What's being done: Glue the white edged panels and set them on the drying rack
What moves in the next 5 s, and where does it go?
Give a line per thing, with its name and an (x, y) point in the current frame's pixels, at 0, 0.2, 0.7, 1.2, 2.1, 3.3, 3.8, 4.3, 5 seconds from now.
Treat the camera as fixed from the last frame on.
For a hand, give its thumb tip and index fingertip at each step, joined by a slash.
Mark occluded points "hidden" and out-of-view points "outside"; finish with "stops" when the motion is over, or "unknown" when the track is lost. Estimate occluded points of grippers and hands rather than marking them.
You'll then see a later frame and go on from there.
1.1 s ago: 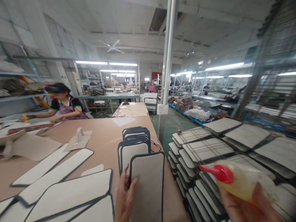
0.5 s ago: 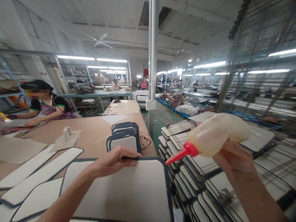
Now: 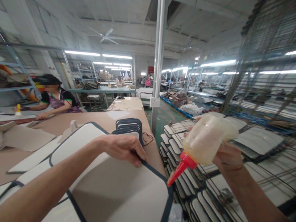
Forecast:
glue squeeze bottle with red nozzle: (206, 141) (203, 141) (207, 142) (209, 146) (204, 154) (206, 153) (198, 152) (201, 158) (214, 171)
white panel with dark edging: (113, 182) (111, 182) (103, 180) (102, 177) (111, 173) (122, 166) (132, 170) (135, 176) (140, 175)
left hand: (144, 168)/(151, 172) (142, 169)/(150, 172) (135, 159)/(141, 166) (135, 154)/(139, 161) (134, 145)/(136, 150) (130, 139)/(133, 137) (132, 140)/(131, 140) (136, 141)/(134, 143) (141, 135)/(139, 136)
right hand: (215, 140)/(200, 120) (210, 138)/(197, 119) (213, 143)/(209, 124) (213, 147)/(215, 127) (209, 152)/(205, 135) (205, 155)/(222, 145) (200, 153)/(208, 143) (204, 159)/(209, 148) (218, 175)/(217, 154)

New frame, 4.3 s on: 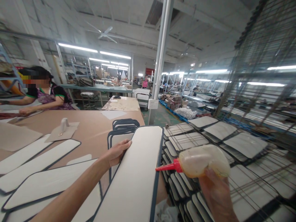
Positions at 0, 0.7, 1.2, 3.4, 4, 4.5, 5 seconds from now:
glue squeeze bottle with red nozzle: (201, 162) (213, 174) (221, 181) (173, 166) (188, 154) (180, 168) (220, 140)
white panel with dark edging: (134, 179) (139, 178) (142, 168) (135, 122) (160, 138) (147, 157) (130, 157)
left hand: (136, 142)/(133, 144) (141, 136)/(138, 138) (142, 130)/(138, 132) (118, 123)/(116, 121) (152, 176)/(152, 167) (153, 138)/(154, 136) (133, 138)/(137, 131)
right hand: (204, 163)/(208, 151) (218, 178)/(215, 157) (230, 183)/(222, 162) (186, 161)/(179, 156) (198, 153)/(190, 146) (190, 167)/(180, 161) (231, 140)/(226, 132)

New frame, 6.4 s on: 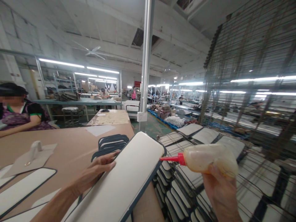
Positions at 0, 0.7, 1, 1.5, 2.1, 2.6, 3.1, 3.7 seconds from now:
glue squeeze bottle with red nozzle: (207, 159) (206, 172) (208, 176) (209, 181) (207, 191) (207, 158) (208, 157) (213, 169)
white panel with dark edging: (123, 181) (127, 187) (128, 188) (134, 182) (135, 168) (140, 165) (154, 178) (166, 192)
left hand: (118, 162)/(124, 151) (127, 160)/(131, 149) (130, 156)/(133, 148) (134, 151)/(137, 144) (135, 144)/(137, 141) (139, 143)/(138, 141) (148, 161)/(151, 153) (162, 173)/(162, 162)
right hand: (209, 160)/(215, 159) (208, 173)/(212, 168) (208, 176)/(214, 165) (210, 182)/(218, 162) (208, 196)/(207, 176) (207, 161)/(210, 151) (211, 159)/(216, 150) (217, 174)/(221, 162)

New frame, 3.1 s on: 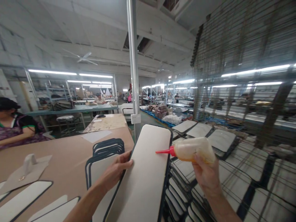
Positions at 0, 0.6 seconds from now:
glue squeeze bottle with red nozzle: (192, 150) (197, 161)
white panel with dark edging: (143, 176) (154, 188)
left hand: (137, 160)/(141, 153) (150, 170)/(152, 161)
right hand: (194, 153)/(199, 143) (200, 166)/(205, 155)

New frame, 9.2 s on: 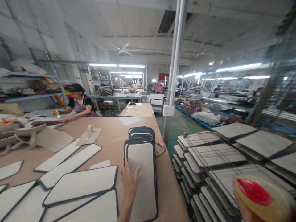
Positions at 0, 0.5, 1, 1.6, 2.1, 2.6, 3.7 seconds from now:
white panel with dark edging: (141, 180) (146, 183) (144, 186) (168, 220) (168, 221) outside (166, 218)
left hand: (136, 165)/(126, 158) (136, 168)/(128, 161) (138, 169)/(133, 162) (164, 181)/(165, 180) outside outside (193, 182)/(183, 188)

